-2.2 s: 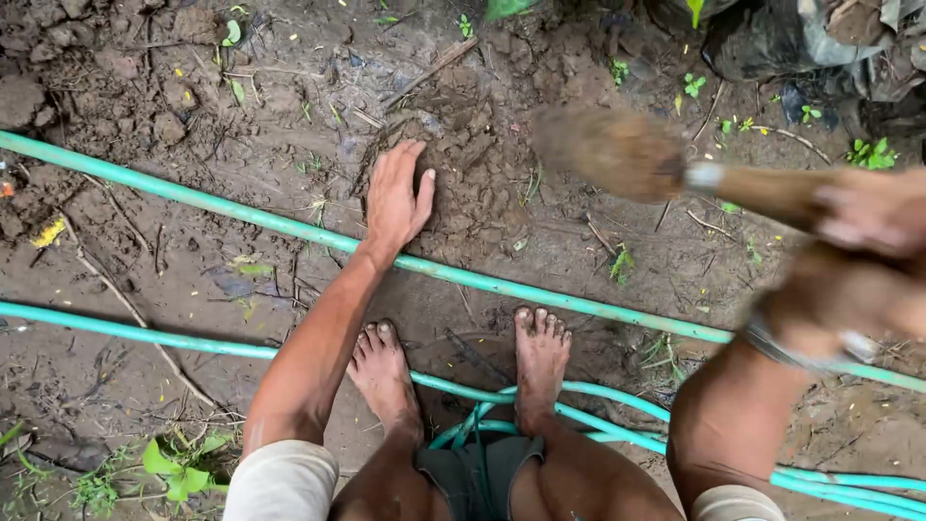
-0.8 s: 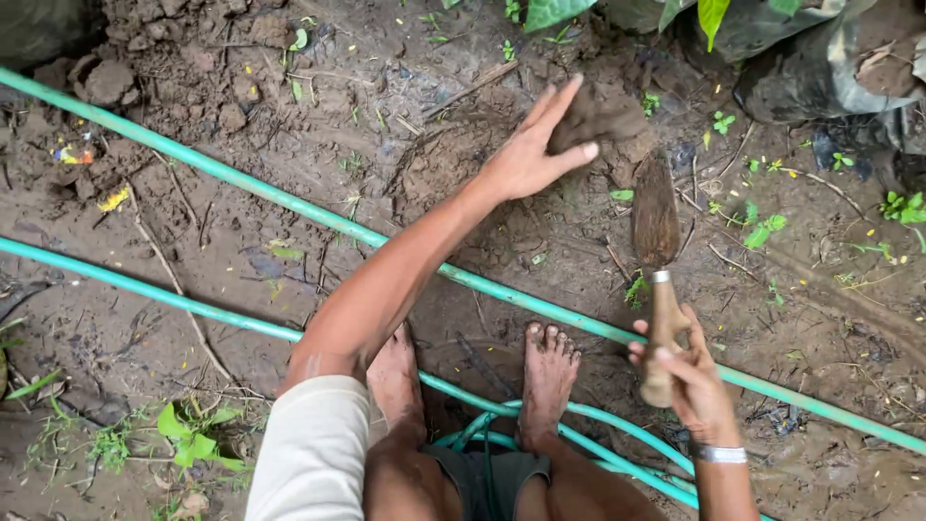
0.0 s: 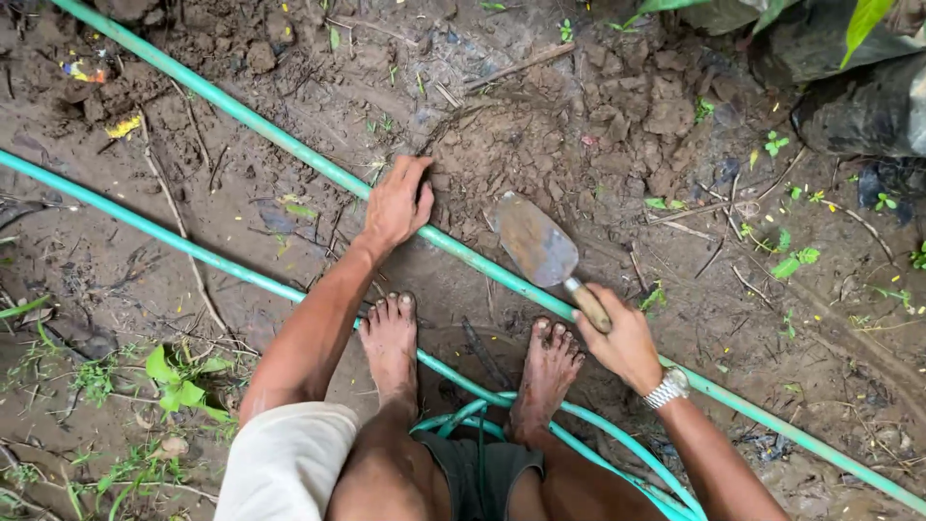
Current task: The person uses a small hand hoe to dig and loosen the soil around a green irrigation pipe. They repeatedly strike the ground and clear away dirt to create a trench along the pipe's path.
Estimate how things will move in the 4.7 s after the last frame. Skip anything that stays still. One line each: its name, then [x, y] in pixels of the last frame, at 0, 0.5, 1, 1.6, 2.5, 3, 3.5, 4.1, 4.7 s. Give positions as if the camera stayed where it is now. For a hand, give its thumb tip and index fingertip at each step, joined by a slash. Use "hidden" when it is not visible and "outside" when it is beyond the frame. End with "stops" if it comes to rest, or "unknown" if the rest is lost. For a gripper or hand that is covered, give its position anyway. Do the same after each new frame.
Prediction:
small metal trowel with wooden handle: [561, 275] [533, 279] [523, 178] [524, 149] [552, 195] [554, 210] [552, 202] [573, 198] [608, 217]
left hand: [424, 191]/[431, 164] [404, 193]/[409, 181] [436, 182]/[446, 133] [371, 152]/[371, 130] [380, 158]/[378, 136] [383, 155]/[380, 133] [392, 156]/[389, 128] [422, 146]/[423, 117] [497, 199]/[504, 169]
right hand: [575, 318]/[581, 288] [554, 321]/[556, 275] [573, 138]/[554, 148] [527, 144]/[555, 140] [677, 210]/[671, 240] [663, 202]/[657, 230] [664, 214]/[647, 235] [689, 210]/[667, 234] [595, 125]/[611, 108]

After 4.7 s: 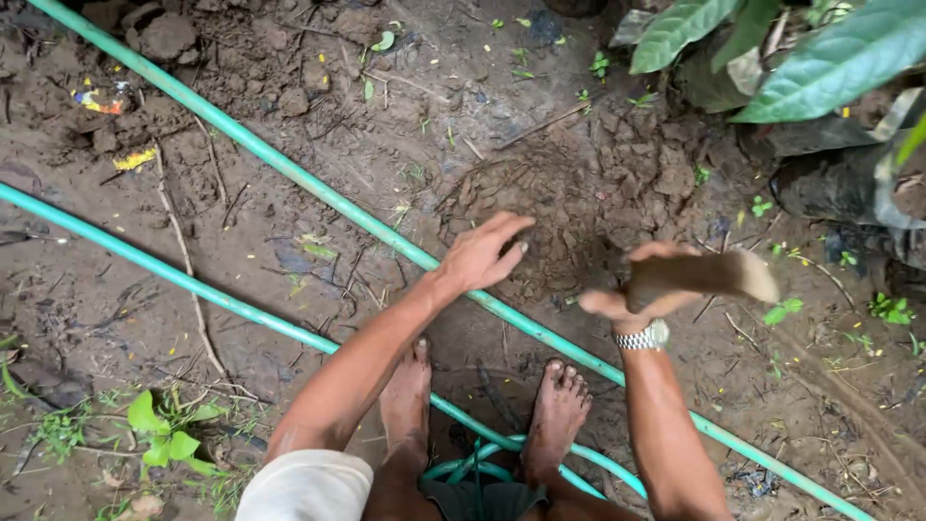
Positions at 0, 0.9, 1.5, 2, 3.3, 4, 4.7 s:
small metal trowel with wooden handle: [658, 275] [600, 67] [573, 120] [509, 141] [542, 208] [522, 286] [583, 365]
left hand: [519, 245]/[526, 217] [417, 192]/[402, 167] [408, 208]/[395, 178] [404, 230]/[398, 190] [403, 241]/[390, 190] [404, 240]/[391, 188] [445, 249]/[460, 202]
right hand: [650, 194]/[660, 179] [569, 26]/[588, 6] [507, 115]/[523, 119] [575, 118]/[509, 125] [616, 213]/[520, 219] [544, 257]/[491, 272] [599, 406]/[596, 371]

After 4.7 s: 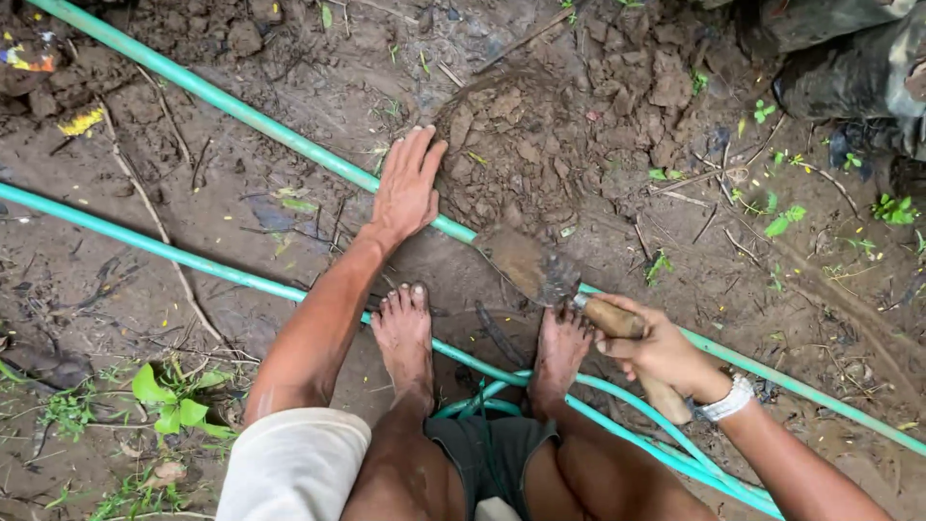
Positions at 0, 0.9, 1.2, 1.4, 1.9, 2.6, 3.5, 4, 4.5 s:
small metal trowel with wooden handle: [579, 300] [564, 241] [559, 226] [536, 201] [601, 268] [613, 233] [561, 260] [588, 281] [566, 268]
left hand: [430, 196]/[441, 143] [462, 156]/[466, 106] [483, 155]/[500, 96] [505, 150]/[523, 95] [533, 64]/[554, 11] [607, 113]/[613, 54] [509, 169]/[509, 126] [493, 162]/[494, 124] [471, 212]/[471, 173]
right hand: [597, 338]/[593, 304] [567, 262]/[577, 232] [559, 254]/[571, 231] [532, 221]/[545, 197] [596, 283]/[609, 260] [605, 257]/[612, 235] [558, 280]/[568, 259] [580, 294]/[597, 274] [559, 281]/[576, 258]

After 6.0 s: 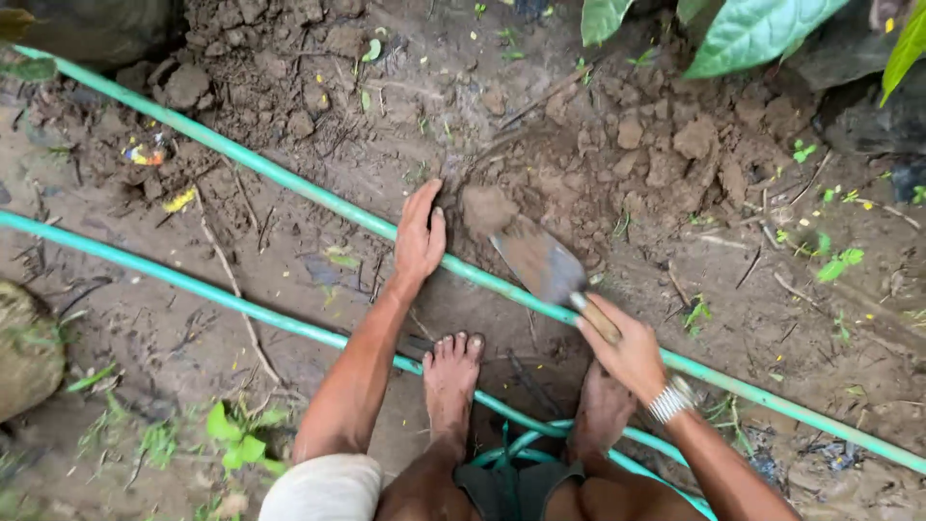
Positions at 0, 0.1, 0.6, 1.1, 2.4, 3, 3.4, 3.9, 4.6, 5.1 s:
small metal trowel with wooden handle: [573, 297] [589, 319] [567, 278] [580, 281] [613, 314] [684, 381] [713, 361] [757, 347] [445, 271] [464, 262]
left hand: [434, 218]/[438, 190] [440, 223]/[444, 197] [472, 223]/[465, 191] [471, 220]/[466, 194] [487, 260]/[489, 242] [684, 198]/[646, 155] [616, 124]/[583, 138] [690, 95]/[680, 92] [531, 111]/[562, 100] [558, 128]/[577, 132]
right hand: [575, 325]/[584, 296] [587, 333]/[596, 306] [574, 293]/[579, 270] [576, 306]/[590, 285] [628, 340]/[629, 314] [690, 409]/[692, 382] [728, 395]/[724, 368] [757, 382]/[759, 364] [429, 266]/[451, 278] [451, 259]/[470, 271]

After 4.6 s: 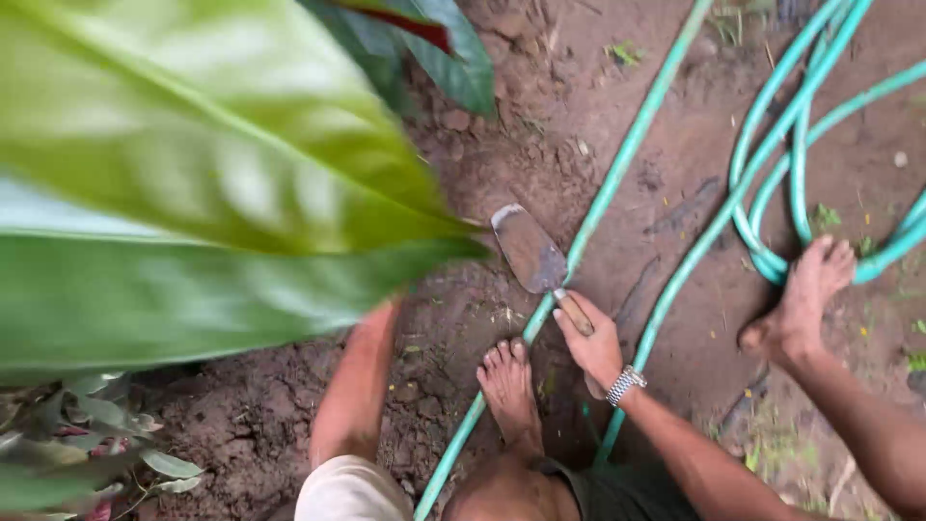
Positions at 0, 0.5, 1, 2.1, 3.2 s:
small metal trowel with wooden handle: [556, 289] [547, 271] [540, 254] [574, 257] [578, 249]
left hand: [420, 210]/[414, 182] [435, 185]/[440, 168] [463, 186]/[467, 170] [548, 225]/[538, 212] [559, 212]/[550, 196]
right hand: [551, 305]/[562, 284] [544, 284]/[555, 266] [541, 269]/[547, 255] [567, 280]/[575, 263] [564, 279]/[581, 254]

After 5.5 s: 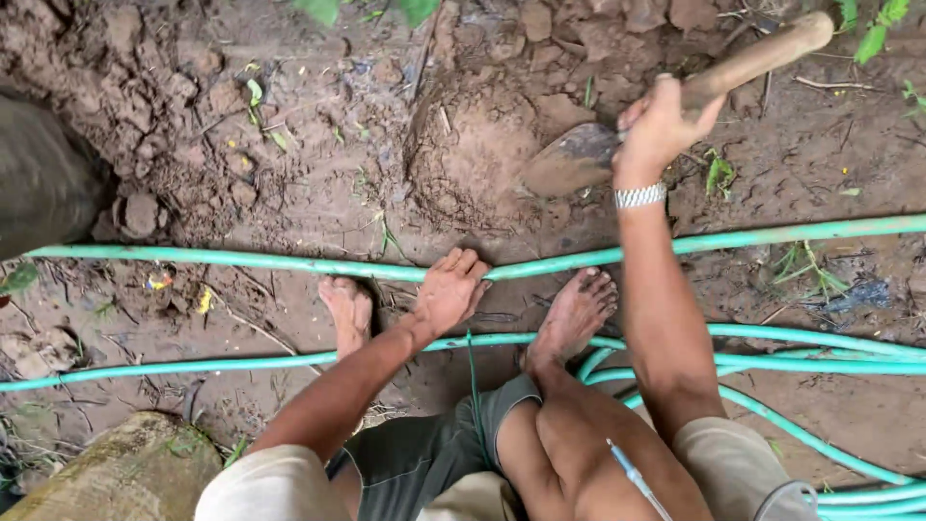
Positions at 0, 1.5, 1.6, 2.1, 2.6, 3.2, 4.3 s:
small metal trowel with wooden handle: [651, 123] [569, 184] [559, 227] [559, 153] [639, 126] [636, 155] [682, 219]
left hand: [486, 285]/[484, 274] [487, 287]/[476, 285] [483, 285]/[473, 280] [481, 280]/[472, 269] [499, 248]/[457, 193] [507, 249]/[475, 191] [443, 196]/[446, 170]
right hand: [671, 83]/[731, 75] [551, 187]/[560, 197] [584, 219]/[571, 202] [548, 138]/[542, 147] [686, 83]/[702, 92] [663, 124]/[679, 134] [761, 277]/[826, 266]

